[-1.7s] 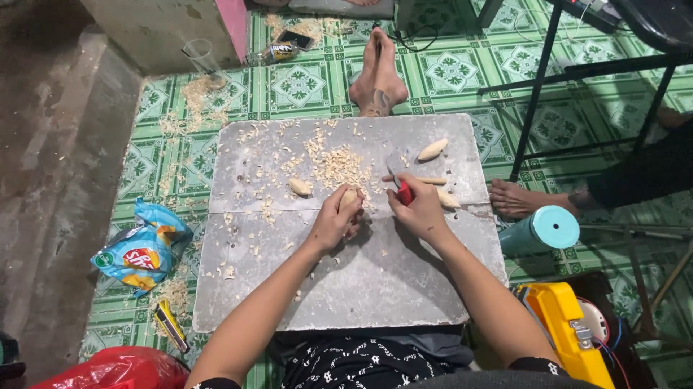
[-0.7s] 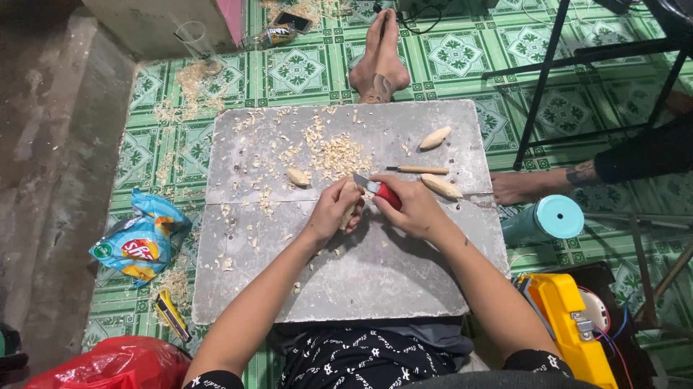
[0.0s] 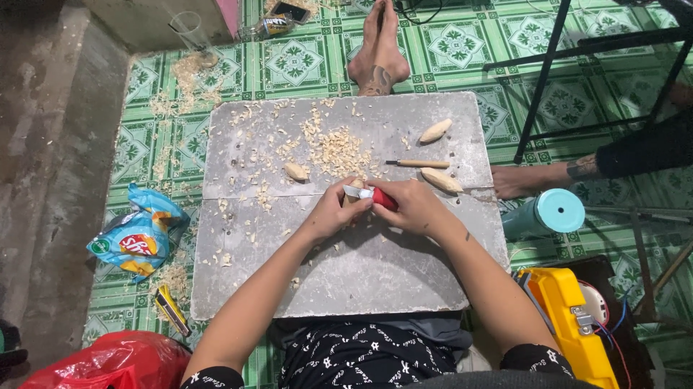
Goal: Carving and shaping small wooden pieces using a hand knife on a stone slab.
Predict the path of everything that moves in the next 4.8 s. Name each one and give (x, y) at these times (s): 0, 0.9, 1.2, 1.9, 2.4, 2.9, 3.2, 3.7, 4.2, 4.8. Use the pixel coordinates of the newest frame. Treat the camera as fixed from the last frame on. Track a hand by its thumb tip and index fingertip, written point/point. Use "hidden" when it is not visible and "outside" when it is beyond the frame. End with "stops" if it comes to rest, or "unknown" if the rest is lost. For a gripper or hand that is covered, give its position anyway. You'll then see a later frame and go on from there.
red-handled utility knife: (377, 197) (375, 197) (375, 196) (375, 194) (376, 197) (378, 202) (400, 188) (392, 189) (404, 180) (378, 196)
left hand: (373, 203)/(367, 197) (373, 210)/(349, 212) (374, 205)/(349, 209) (375, 201)/(350, 207) (375, 201)/(352, 209) (373, 210)/(360, 213) (370, 207)/(363, 201) (372, 205)/(369, 196) (368, 200)/(369, 188) (358, 201)/(363, 198)
right hand: (374, 206)/(369, 183) (377, 208)/(371, 182) (377, 208)/(372, 183) (375, 205)/(375, 182) (374, 206)/(372, 189) (380, 208)/(387, 225) (381, 201)/(382, 195) (376, 191)/(377, 187) (381, 189)/(382, 188) (370, 209)/(367, 185)

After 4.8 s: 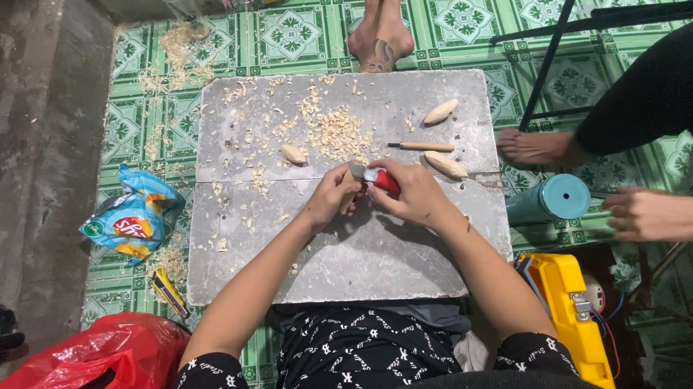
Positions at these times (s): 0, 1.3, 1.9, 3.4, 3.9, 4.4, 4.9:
red-handled utility knife: (380, 178) (376, 182) (378, 179) (397, 172) (407, 162) (384, 178) (378, 185)
left hand: (359, 183)/(365, 179) (377, 189)/(355, 193) (376, 187)/(351, 193) (378, 189)/(372, 183) (365, 182)/(372, 175) (362, 182)/(367, 181) (371, 194)/(362, 193)
right hand: (372, 191)/(369, 166) (375, 194)/(377, 174) (376, 192)/(379, 171) (380, 176)/(381, 175) (390, 164)/(392, 159) (378, 187)/(379, 169) (376, 194)/(374, 178)

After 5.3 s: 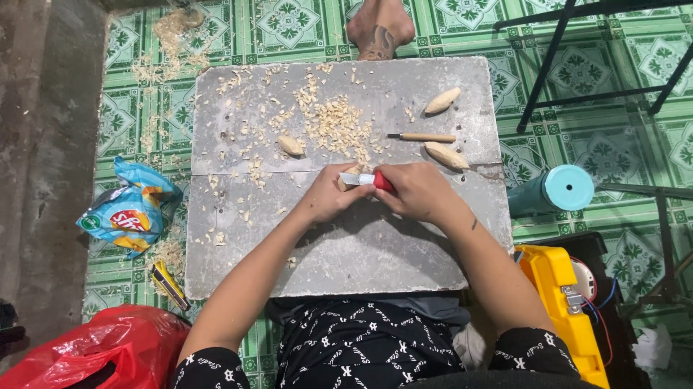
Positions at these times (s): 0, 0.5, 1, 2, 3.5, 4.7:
red-handled utility knife: (377, 179) (375, 175) (377, 172) (379, 172) (378, 185) (396, 169)
small oval wooden piece: (346, 179) (344, 176) (343, 173) (343, 174) (349, 179) (361, 177)
left hand: (373, 190)/(362, 193) (373, 182)/(356, 189) (375, 180)/(353, 187) (376, 178)/(354, 181) (377, 185)/(359, 189) (371, 185)/(376, 160)
right hand: (378, 193)/(380, 179) (378, 187)/(383, 174) (378, 187)/(388, 173) (380, 186)/(386, 169) (377, 186)/(401, 205) (375, 171)/(377, 170)

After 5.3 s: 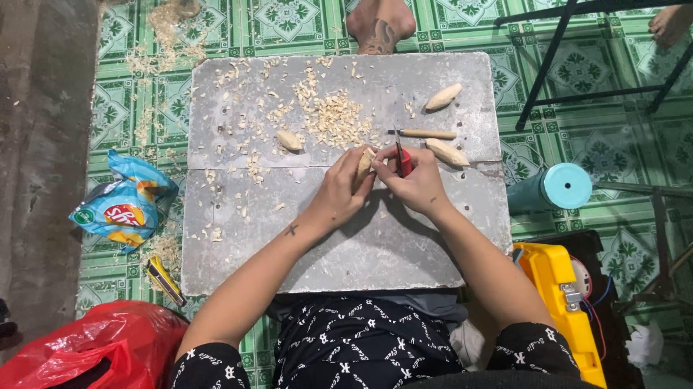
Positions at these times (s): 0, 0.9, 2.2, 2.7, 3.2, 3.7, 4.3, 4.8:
red-handled utility knife: (403, 160) (402, 150) (378, 173) (377, 169) (377, 166) (377, 166) (378, 171) (404, 159)
small oval wooden piece: (363, 169) (353, 173) (348, 172) (343, 169) (342, 166) (344, 166) (349, 170) (354, 171)
left hand: (371, 176)/(373, 149) (357, 155)/(368, 166) (376, 182)/(358, 187) (376, 177)/(359, 181) (376, 175)/(354, 179) (378, 176)/(357, 178) (380, 176)/(361, 184) (377, 182)/(367, 180)
right hand: (377, 168)/(377, 167) (390, 158)/(390, 132) (378, 184)/(374, 160) (377, 182)/(377, 155) (377, 178)/(378, 151) (377, 179)/(378, 158) (377, 171)/(396, 195) (382, 168)/(384, 158)

